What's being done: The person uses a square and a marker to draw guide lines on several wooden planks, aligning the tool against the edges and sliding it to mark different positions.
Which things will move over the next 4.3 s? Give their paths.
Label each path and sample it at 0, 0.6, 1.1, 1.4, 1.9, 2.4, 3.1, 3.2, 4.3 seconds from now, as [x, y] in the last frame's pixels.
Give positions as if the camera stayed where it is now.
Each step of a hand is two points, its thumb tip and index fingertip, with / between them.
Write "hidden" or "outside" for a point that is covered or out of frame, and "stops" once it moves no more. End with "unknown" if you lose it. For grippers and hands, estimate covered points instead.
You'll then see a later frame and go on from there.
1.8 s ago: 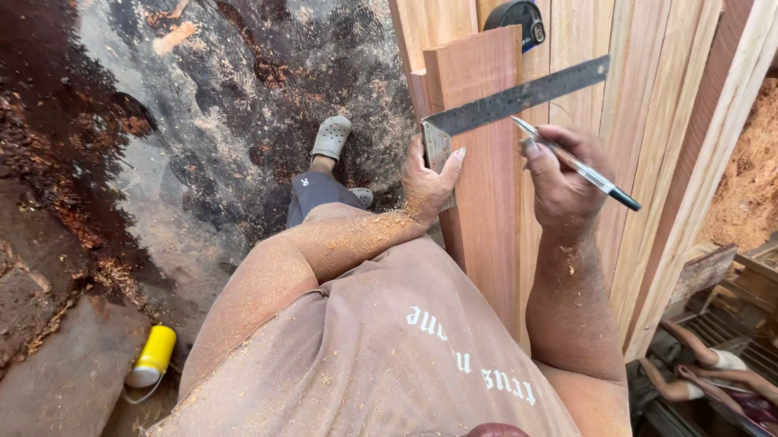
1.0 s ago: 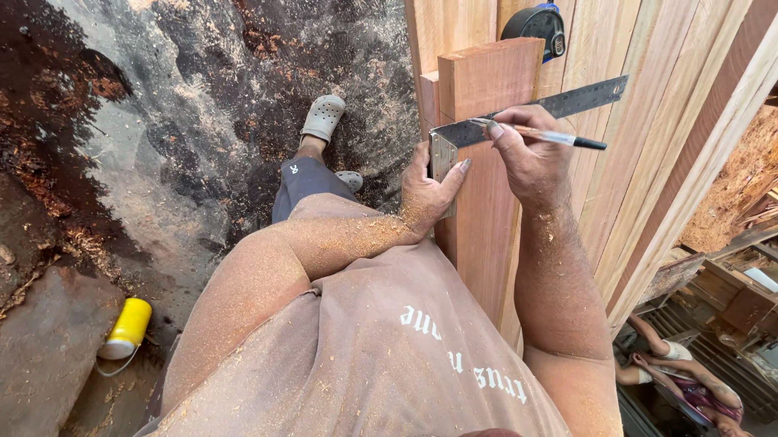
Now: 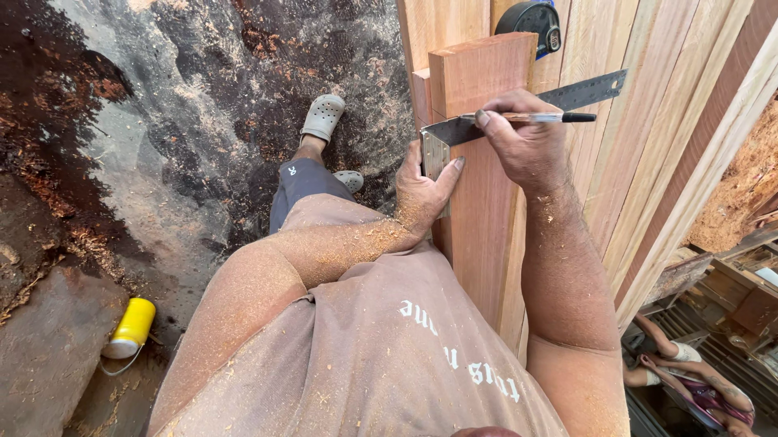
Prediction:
metal try square: [468, 127] [502, 116] [547, 212] [508, 308] [476, 314] [483, 316] [495, 314] [498, 313] [495, 288]
pen with black cap: [529, 118] [629, 140] [500, 311] [465, 337] [436, 329] [443, 333] [463, 360] [473, 356] hidden
left hand: [459, 162]/[441, 143] [458, 159]/[439, 148] [481, 279]/[515, 258] [448, 331]/[483, 336] [420, 322]/[457, 328] [425, 321]/[452, 325] [430, 315]/[451, 323] [428, 317]/[453, 324] [461, 274]/[483, 276]
right hand: [481, 115]/[484, 114] [589, 118]/[583, 116] [491, 312]/[485, 289] [461, 332]/[447, 327] [435, 321]/[432, 316] [442, 327]/[439, 319] [472, 357]/[471, 347] [483, 353]/[484, 344] [447, 345]/[445, 337]

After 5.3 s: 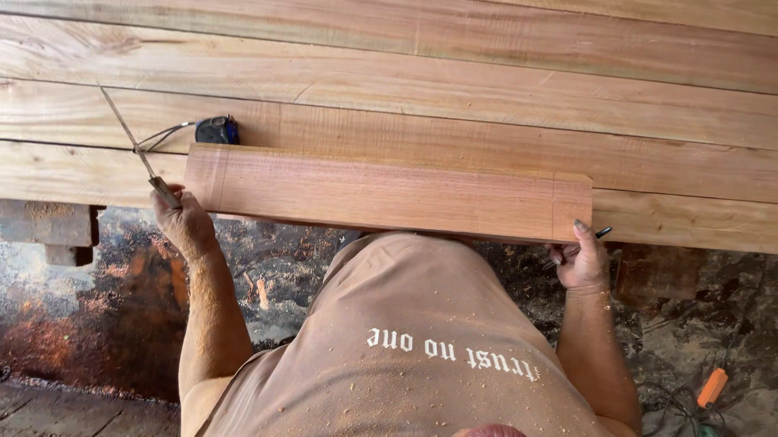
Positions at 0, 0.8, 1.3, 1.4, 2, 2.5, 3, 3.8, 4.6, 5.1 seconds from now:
metal try square: [140, 152] [505, 173] [519, 212] [518, 207] [515, 204] [516, 203] [517, 201] [520, 192] [514, 206] [330, 191]
pen with black cap: [596, 235] [548, 254] [523, 264] [521, 258] [520, 257] [519, 255] [519, 254] [558, 215] [582, 287] [489, 188]
short reddish wooden plank: [389, 194] [432, 81] stops
left hand: [181, 195]/[177, 187] [468, 245]/[479, 217] [487, 274]/[510, 242] [484, 274]/[517, 236] [474, 260]/[514, 241] [482, 263]/[513, 240] [482, 264]/[514, 240] [478, 259]/[512, 240] [471, 239]/[499, 225] [325, 236]/[325, 231]
right hand: [580, 226]/[567, 219] [493, 247]/[487, 235] [507, 257]/[502, 258] [504, 252]/[500, 253] [506, 250]/[500, 244] [505, 249]/[499, 245] [504, 249]/[499, 244] [555, 210]/[555, 201] [577, 278]/[572, 269] [484, 188]/[475, 181]

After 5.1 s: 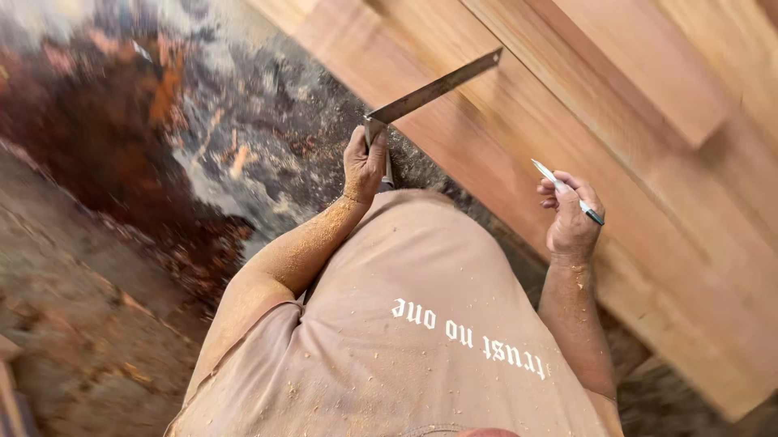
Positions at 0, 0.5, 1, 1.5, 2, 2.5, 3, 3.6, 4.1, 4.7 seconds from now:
metal try square: [421, 96] [380, 41] [376, 38] [377, 36] [374, 54] [370, 59] [380, 36] [302, 61] [321, 78] [292, 110]
pen with black cap: [568, 192] [421, 44] [409, 37] [407, 41] [363, 12] [357, 16] outside [498, 191] [475, 231] [606, 267]
short reddish wooden plank: [468, 152] [468, 152] [468, 152] [468, 152] [468, 152] [468, 152] [468, 152] [439, 119] [477, 184] [586, 209]
left hand: [386, 136]/[387, 132] [362, 97]/[364, 92] [374, 89]/[360, 91] [374, 87]/[363, 93] [379, 88]/[361, 94] [377, 88]/[360, 92] [374, 88]/[361, 94] [319, 46]/[306, 42] [313, 130]/[310, 119] [282, 164]/[284, 158]
right hand: [565, 188]/[558, 177] [410, 46]/[406, 37] [395, 46]/[393, 36] [393, 51]/[392, 40] [349, 28]/[354, 32] [342, 36]/[348, 38] outside [484, 197]/[475, 192] [502, 215]/[478, 205] [577, 242]/[615, 224]

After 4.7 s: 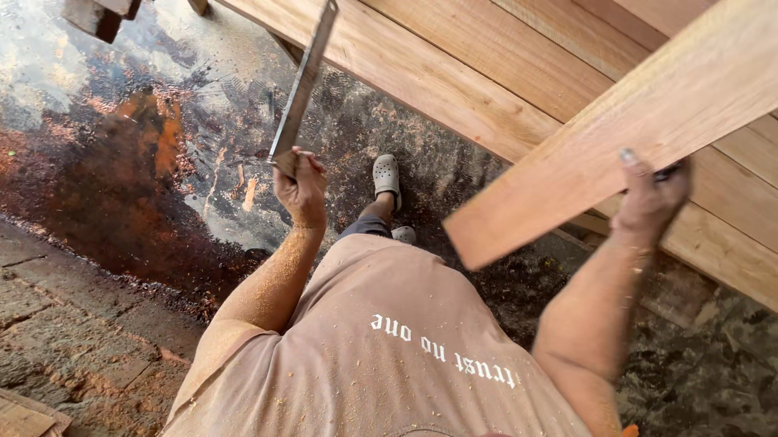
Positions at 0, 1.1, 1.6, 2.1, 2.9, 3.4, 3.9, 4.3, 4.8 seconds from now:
metal try square: [300, 97] [396, 35] [384, 8] [385, 8] [383, 10] [380, 30] [382, 28] [391, 7] [458, 17]
pen with black cap: [664, 174] [562, 44] outside outside outside outside outside outside [496, 77]
short reddish wooden plank: [620, 131] [466, 84] stops
left hand: [300, 155]/[300, 149] [370, 85]/[372, 81] [381, 59]/[368, 67] [388, 60]/[370, 68] [385, 60]/[368, 66] [387, 59]/[368, 67] [387, 57]/[369, 67] [388, 58]/[372, 70] [439, 99]/[443, 57]
right hand: [627, 156]/[661, 129] [542, 26]/[532, 36] outside outside [369, 9]/[367, 6] [360, 15]/[360, 14] [367, 10]/[367, 14] outside [481, 86]/[468, 86]

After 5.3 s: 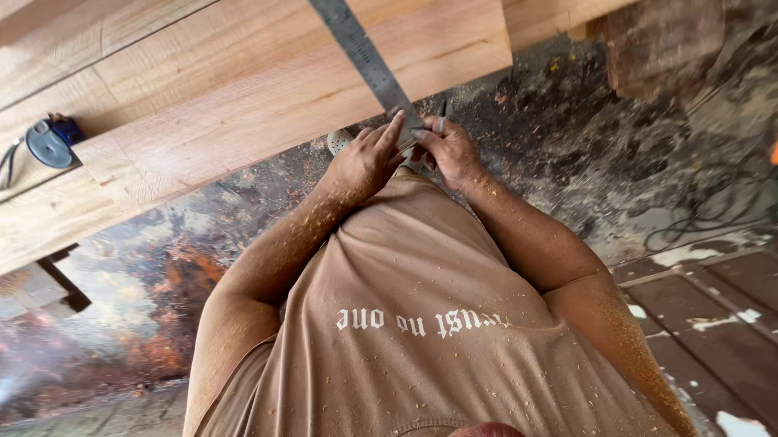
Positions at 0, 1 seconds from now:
metal try square: [374, 73] [439, 44]
pen with black cap: [441, 119] [475, 93]
left hand: [402, 159]/[397, 111] [415, 130]/[449, 88]
right hand: [416, 133]/[413, 138] [454, 103]/[447, 95]

